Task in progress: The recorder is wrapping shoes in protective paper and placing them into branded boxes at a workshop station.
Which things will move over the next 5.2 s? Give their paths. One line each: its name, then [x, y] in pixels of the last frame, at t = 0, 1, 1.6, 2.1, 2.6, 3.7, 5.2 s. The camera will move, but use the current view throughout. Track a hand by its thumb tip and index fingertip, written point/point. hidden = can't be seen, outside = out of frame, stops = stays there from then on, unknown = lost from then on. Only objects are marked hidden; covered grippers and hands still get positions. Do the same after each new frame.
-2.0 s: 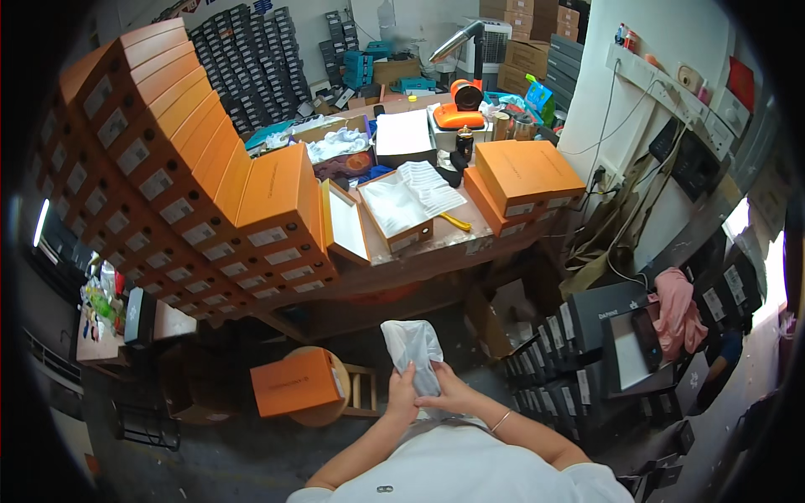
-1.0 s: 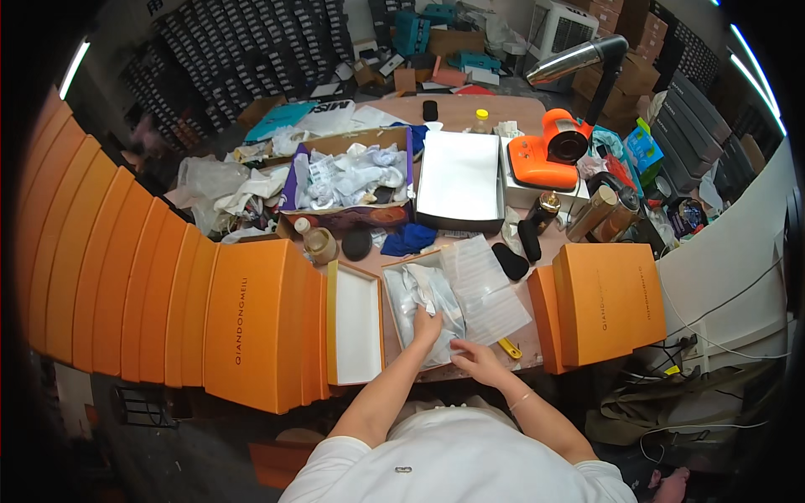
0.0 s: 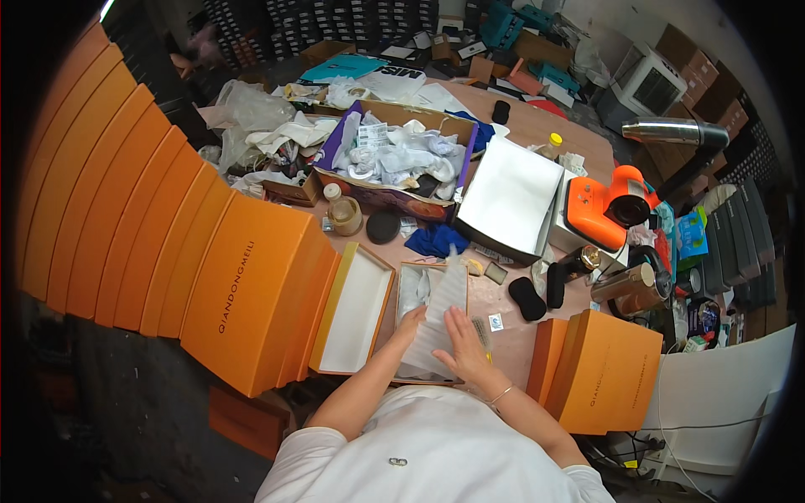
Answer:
orange shoebox base: [428, 324] [428, 324] [422, 323] [594, 363] [589, 374] [577, 364] [578, 384]
orange shoebox lid: [352, 311] [436, 323] [403, 315] [598, 342] [585, 336] [576, 348] [607, 392]
orange shoebox base: [267, 299] [267, 299] [267, 299] hidden hidden hidden [423, 352]
orange shoebox lid: [244, 292] [244, 292] [244, 292] hidden hidden hidden [424, 329]
left hand: [419, 309]/[427, 306] [372, 337]/[373, 328] [373, 324]/[396, 328] [574, 364]/[573, 355] [586, 277]/[571, 261] [554, 321]/[553, 334] [390, 337]/[382, 325]
right hand: [434, 355]/[444, 317] [453, 322]/[468, 309] [415, 360]/[447, 332] [606, 400]/[632, 392] [563, 448]/[563, 433] [491, 431]/[479, 420] [456, 353]/[456, 351]

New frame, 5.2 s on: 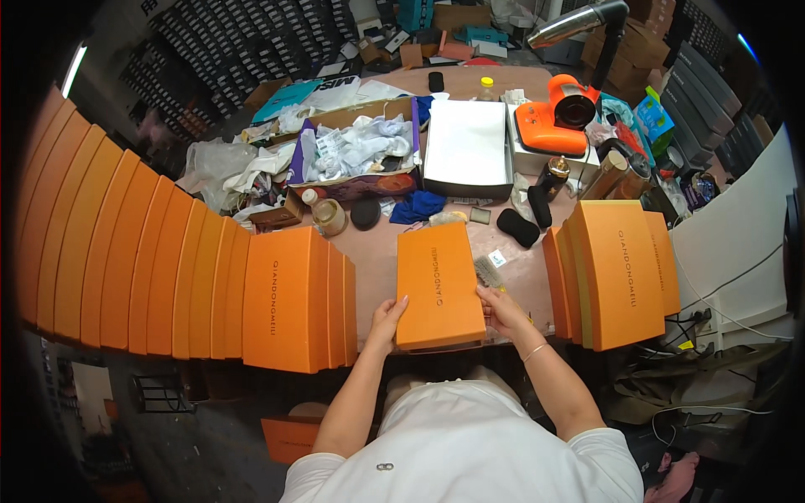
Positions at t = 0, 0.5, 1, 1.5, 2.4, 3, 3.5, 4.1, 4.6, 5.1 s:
orange shoebox base: [440, 299] [443, 282] stops
orange shoebox lid: [438, 284] [365, 292] stops
black pointed shoe with sparkly strap: hidden [442, 280] [448, 302] [422, 306] [427, 319] [420, 316] [433, 309] [438, 309] [439, 312] [457, 313]
crumpled white paper wad: hidden [443, 282] [449, 277] [467, 279] [473, 298] [476, 307] [435, 308] [431, 305] [439, 295] [460, 293]
white shoe insert: hidden hidden [441, 322] [419, 329] [426, 313] [420, 297] hidden hidden hidden hidden
left hand: [408, 302]/[399, 297] [441, 307]/[442, 295] [437, 282]/[449, 287] [409, 294]/[434, 298] [398, 300]/[429, 303] [395, 300]/[430, 308] [417, 296]/[435, 294] [415, 299]/[434, 294] [432, 306]/[435, 295] [455, 311]/[463, 304]
right hand: [473, 293]/[473, 294] [448, 336]/[454, 323] [445, 337]/[452, 332] [454, 299]/[460, 273] [428, 336]/[430, 332] [473, 313]/[478, 299] [444, 315]/[449, 300] [430, 320]/[428, 295] [441, 303]/[442, 284] [458, 297]/[475, 260]

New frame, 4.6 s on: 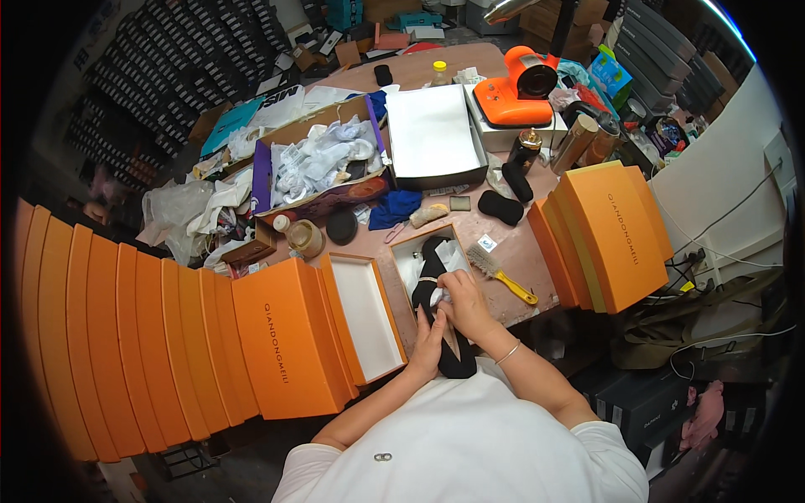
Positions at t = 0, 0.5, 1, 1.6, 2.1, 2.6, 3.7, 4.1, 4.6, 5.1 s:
black pointed shoe with sparkly strap: [443, 314] [470, 307] [517, 259] [537, 251] stops
black pointed shoe with sparkly strap: [434, 246] [434, 246] [429, 274] [417, 277] [445, 345] [440, 314] [445, 314] [441, 314] [441, 320] [437, 310]
crumpled white paper wad: [440, 298] [461, 290] hidden hidden hidden hidden hidden hidden hidden hidden
crumpled white paper wad: hidden hidden hidden [417, 285] [449, 344] [439, 308] [436, 303] [437, 304] [438, 293] [438, 283]
thin white shoe wrapping: [452, 259] [452, 259] [452, 259] [447, 296] [462, 267] stops
yellow-handled brush: [501, 275] [501, 275] [501, 275] [501, 275] [501, 275] [501, 275] [501, 275] [501, 275] [501, 275] [504, 292]
left hand: [436, 311]/[434, 298] [461, 311]/[465, 300] [434, 305]/[420, 284] [401, 282]/[402, 278] [378, 319]/[411, 311] [407, 297]/[436, 292] [446, 311]/[435, 293] [447, 324]/[438, 299] [441, 333]/[442, 309] [438, 317]/[443, 295]
right hand: [444, 306]/[441, 287] [461, 296]/[467, 253] [488, 253]/[489, 227] [460, 307]/[461, 296] [467, 354]/[451, 323] [444, 322]/[446, 289] [446, 305]/[443, 290] [446, 310]/[448, 291] [438, 296]/[439, 259] [507, 300]/[513, 295]

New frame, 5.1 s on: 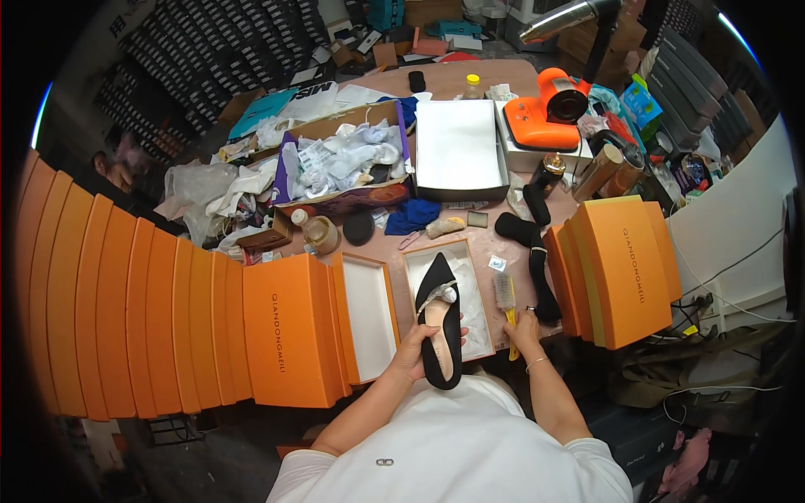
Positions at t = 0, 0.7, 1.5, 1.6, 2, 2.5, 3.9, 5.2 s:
black pointed shoe with sparkly strap: [439, 322] [420, 318] [403, 312] [410, 301] [410, 343] [412, 327] [412, 333] [437, 333]
crumpled white paper wad: [444, 296] hidden hidden hidden [415, 322] hidden hidden hidden
yellow-handled brush: [509, 312] [469, 274] [491, 254] [433, 322] [496, 275] [505, 271] [483, 283] [522, 264]
left hand: [439, 329]/[447, 307] [427, 332]/[413, 291] [400, 335]/[388, 295] [405, 336]/[396, 301] [405, 355]/[423, 336] [411, 318]/[423, 325] [429, 321]/[440, 319] [428, 336]/[431, 323]
right hand: [511, 320]/[518, 316] [512, 263]/[499, 241] [475, 288]/[465, 264] [466, 305]/[454, 286] [485, 304]/[482, 283] [489, 302]/[482, 282] [471, 328]/[464, 287] [531, 294]/[520, 274]

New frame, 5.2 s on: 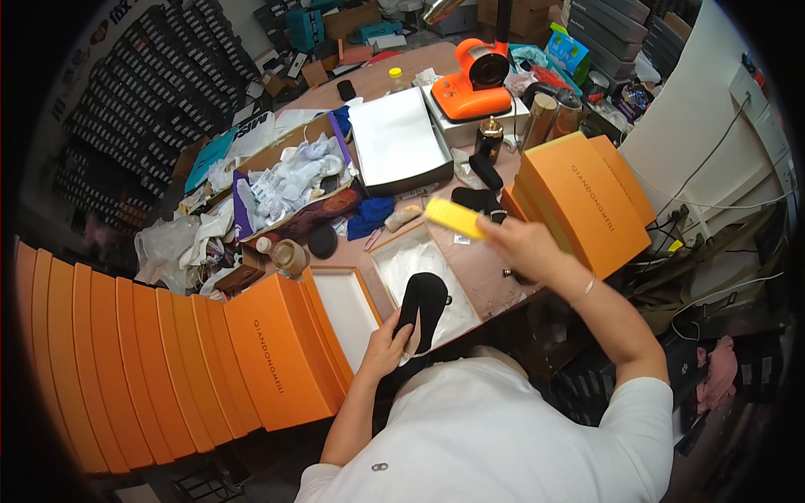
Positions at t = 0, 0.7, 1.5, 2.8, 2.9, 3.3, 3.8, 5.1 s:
black pointed shoe with sparkly strap: [419, 319] [420, 327] [430, 356] [415, 349] [415, 341] [414, 351] [422, 364] [410, 335]
yellow-handled brush: [478, 228] [450, 255] [444, 312] [438, 273] [433, 361] [478, 255] stops
small gray cleaning block: [431, 201] [431, 201] [431, 201] [431, 201] [431, 201] [431, 201] [431, 201] [418, 278]
left hand: [411, 324]/[411, 311] [410, 329]/[415, 318] [432, 340]/[438, 337] [413, 334]/[423, 328] [413, 340]/[418, 330] [413, 343]/[418, 334] [408, 338]/[406, 331] [361, 315]/[402, 302]
right hand: [496, 254]/[478, 238] [446, 268]/[446, 241] [435, 327]/[437, 305] [448, 298]/[436, 271] [464, 324]/[439, 311] [485, 275]/[473, 260] [414, 315]/[409, 318] [425, 267]/[421, 262]

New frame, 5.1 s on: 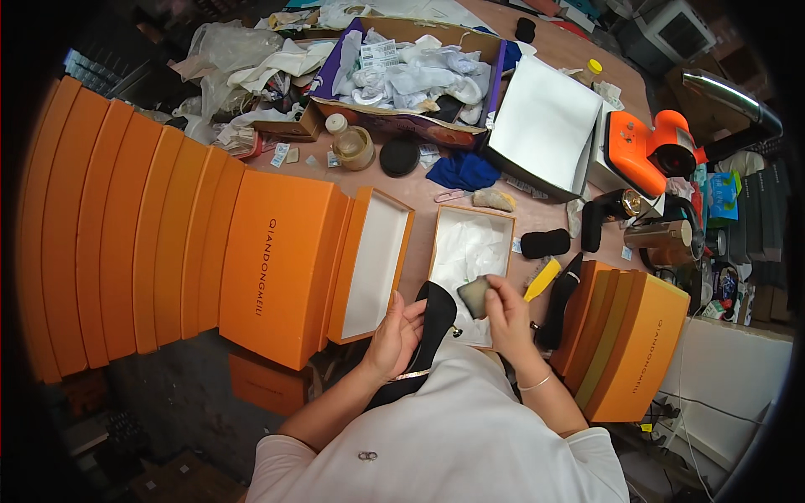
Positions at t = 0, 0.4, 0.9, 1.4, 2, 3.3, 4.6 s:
black pointed shoe with sparkly strap: [424, 342] [429, 352] [444, 353] [438, 348] [437, 352] [446, 360] [452, 477]
small gray cleaning block: [474, 297] [460, 340] [470, 354] [473, 312] [470, 325] [466, 283] outside
left hand: [393, 290]/[439, 299] [405, 289]/[463, 311] [413, 286]/[469, 307] [426, 290]/[461, 319] [426, 300]/[464, 321] [421, 305]/[468, 326] [480, 473]/[475, 474]
right hand: [487, 289]/[485, 277] [453, 343]/[466, 335] [460, 346]/[471, 345] [467, 323]/[477, 321] [463, 329]/[473, 325] [458, 288]/[468, 283] outside

